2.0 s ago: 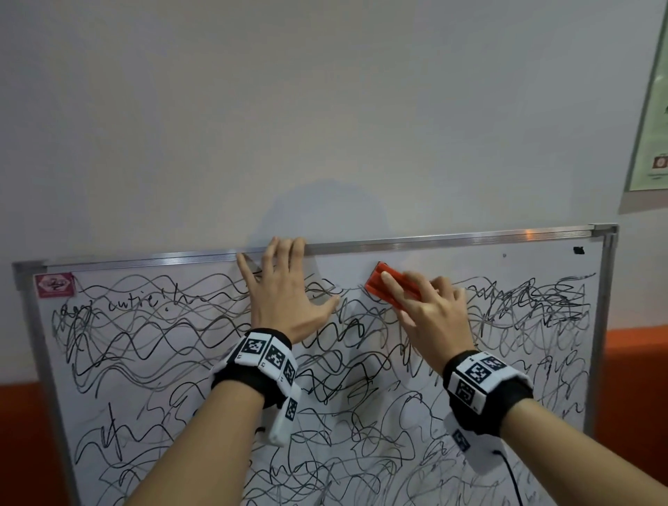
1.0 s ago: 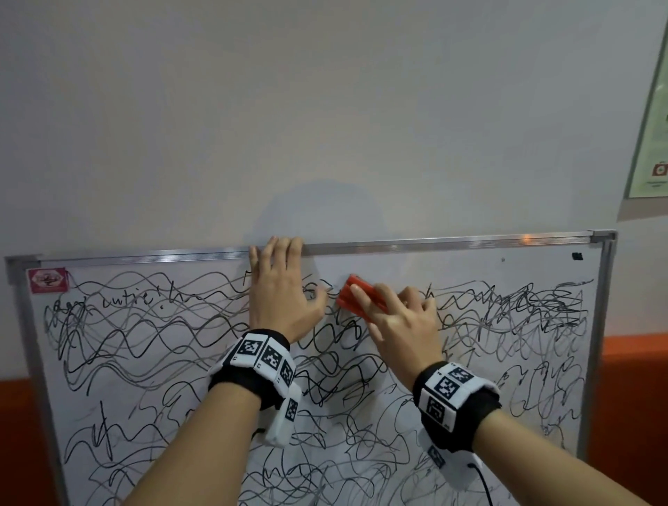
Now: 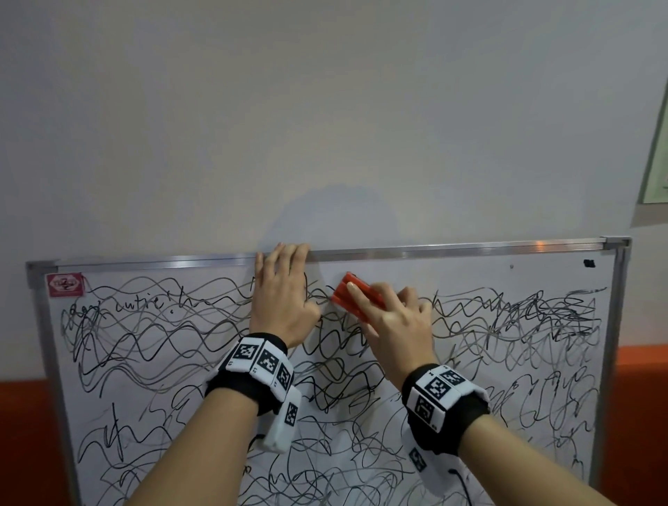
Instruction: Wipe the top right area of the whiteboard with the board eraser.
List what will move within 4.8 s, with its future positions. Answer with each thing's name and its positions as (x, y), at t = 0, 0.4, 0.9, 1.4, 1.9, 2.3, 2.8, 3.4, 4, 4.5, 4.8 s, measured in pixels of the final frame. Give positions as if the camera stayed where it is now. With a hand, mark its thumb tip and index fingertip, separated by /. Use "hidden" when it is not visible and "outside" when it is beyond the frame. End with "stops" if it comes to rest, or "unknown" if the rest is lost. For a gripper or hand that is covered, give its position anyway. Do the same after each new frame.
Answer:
red board eraser: (360, 298) (351, 290) (353, 298) (340, 298) (327, 295) (335, 295) (351, 296) (327, 301) (312, 298) (314, 294) (318, 287)
left hand: (309, 301)/(306, 244) (310, 301)/(308, 239) (275, 307)/(275, 247) (288, 304)/(273, 245) (278, 304)/(274, 242) (279, 302)/(274, 243) (277, 305)/(275, 244) (245, 309)/(238, 247) (249, 308)/(237, 246) (246, 306)/(237, 245) (246, 303)/(238, 245)
right hand: (363, 325)/(356, 286) (353, 321)/(350, 279) (357, 326)/(347, 285) (349, 328)/(332, 285) (336, 331)/(322, 286) (341, 326)/(334, 281) (351, 323)/(350, 281) (334, 331)/(325, 288) (311, 320)/(313, 281) (297, 312)/(318, 277) (302, 308)/(321, 272)

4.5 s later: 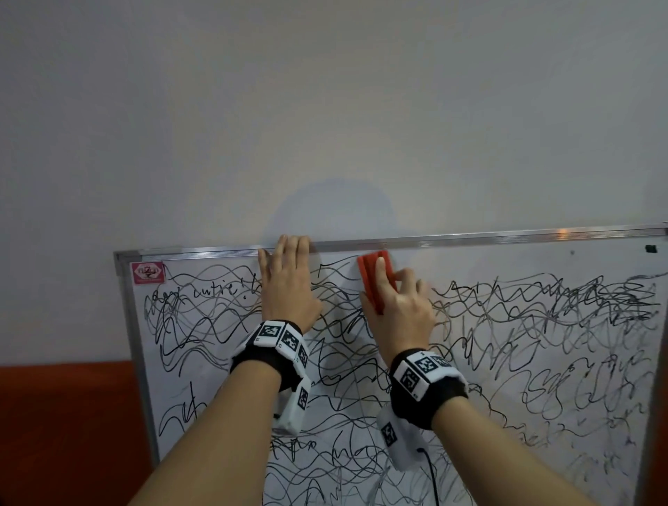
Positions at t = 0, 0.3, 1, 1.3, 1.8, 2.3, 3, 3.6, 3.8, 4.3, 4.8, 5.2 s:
red board eraser: (378, 280) (381, 273) (353, 271) (376, 267) (393, 273) (387, 291) (384, 289) (376, 299) (377, 294) (376, 283) (356, 288) (357, 283)
right hand: (361, 297)/(381, 263) (366, 294)/(385, 259) (351, 300)/(349, 257) (377, 294)/(372, 254) (400, 299)/(387, 262) (396, 315)/(377, 281) (391, 315)/(380, 277) (386, 324)/(372, 286) (386, 324)/(373, 283) (385, 312)/(373, 273) (372, 313)/(347, 277) (368, 313)/(350, 271)

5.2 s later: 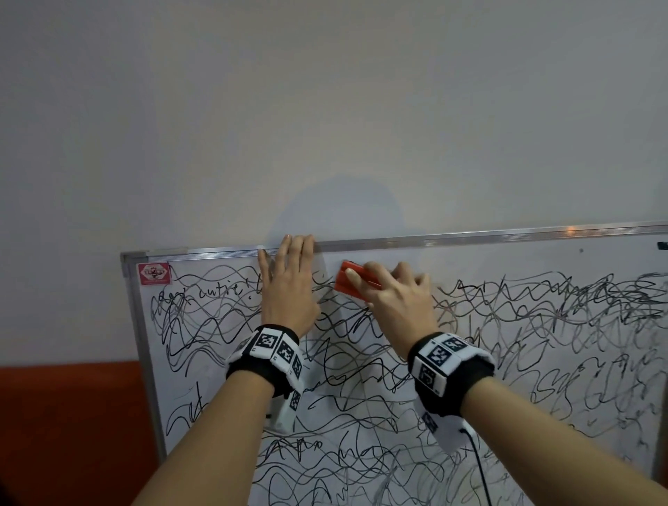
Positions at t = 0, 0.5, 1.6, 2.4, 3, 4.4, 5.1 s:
red board eraser: (362, 283) (349, 280) (361, 289) (349, 296) (334, 286) (369, 286) (317, 279)
left hand: (314, 295)/(307, 236) (321, 292)/(296, 238) (313, 291)/(296, 234) (323, 278)/(296, 236) (310, 294)/(295, 236) (256, 298)/(242, 236) (254, 298)/(237, 241)
right hand: (373, 312)/(355, 271) (360, 308)/(347, 269) (369, 317)/(357, 278) (357, 324)/(345, 286) (338, 312)/(330, 275) (370, 312)/(367, 273) (310, 304)/(313, 264)

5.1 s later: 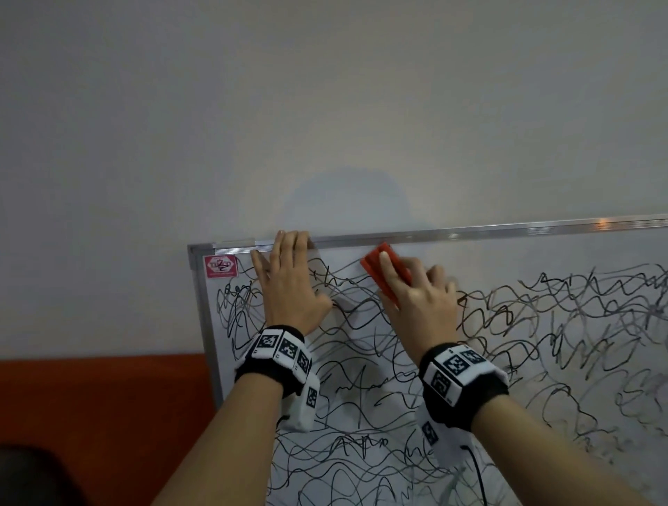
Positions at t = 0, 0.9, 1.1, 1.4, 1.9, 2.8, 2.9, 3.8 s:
red board eraser: (387, 271) (397, 285) (392, 297) (409, 301) (397, 303) (396, 307) (397, 301) (367, 306)
right hand: (379, 297)/(385, 256) (402, 311)/(398, 271) (397, 323)/(388, 282) (413, 328)/(405, 289) (403, 329)/(393, 290) (411, 328)/(387, 297) (411, 323)/(393, 290) (384, 327)/(357, 295)

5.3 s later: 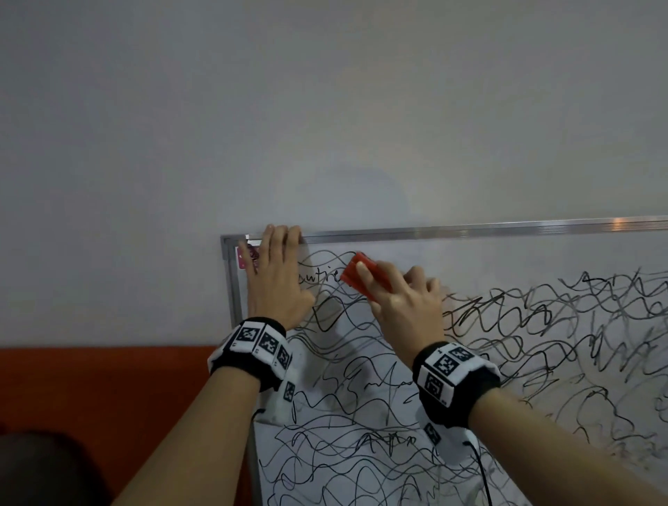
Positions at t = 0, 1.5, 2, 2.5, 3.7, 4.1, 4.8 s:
red board eraser: (367, 276) (327, 259) (309, 262) (283, 253) (277, 266) (281, 265) (358, 257)
left hand: (308, 286)/(295, 224) (267, 287)/(263, 229) (254, 286)/(263, 233) (242, 283)/(245, 216) (240, 285)/(252, 230) (252, 287)/(255, 234) (264, 294)/(256, 236)
right hand: (376, 305)/(368, 263) (342, 282)/(324, 245) (325, 280)/(299, 248) (303, 276)/(277, 240) (304, 285)/(275, 255) (300, 286)/(282, 253) (366, 281)/(348, 245)

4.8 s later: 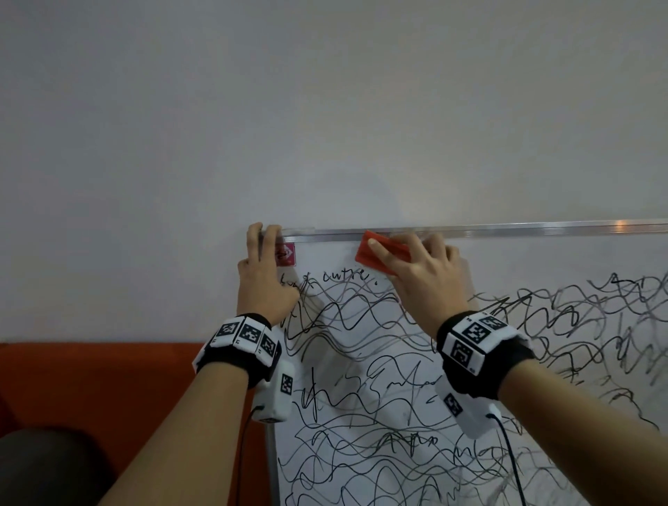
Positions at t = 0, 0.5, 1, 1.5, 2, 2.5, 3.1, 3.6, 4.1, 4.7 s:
red board eraser: (385, 255) (405, 261) (400, 274) (379, 277) (365, 278) (380, 260) (355, 260) (354, 267) (328, 285) (317, 292)
left hand: (289, 290)/(283, 233) (289, 290)/(284, 233) (287, 290)/(283, 231) (283, 289)/(282, 233) (278, 290)/(284, 235) (279, 290)/(284, 234) (279, 286)/(281, 232) (258, 288)/(274, 224) (259, 296)/(247, 265) (256, 298)/(262, 278)
right hand: (392, 279)/(376, 243) (416, 283)/(401, 249) (411, 296)/(397, 261) (397, 299)/(373, 262) (385, 301)/(362, 263) (380, 290)/(380, 247) (375, 284)/(349, 247) (375, 291)/(348, 258) (353, 300)/(319, 273) (345, 306)/(309, 278)

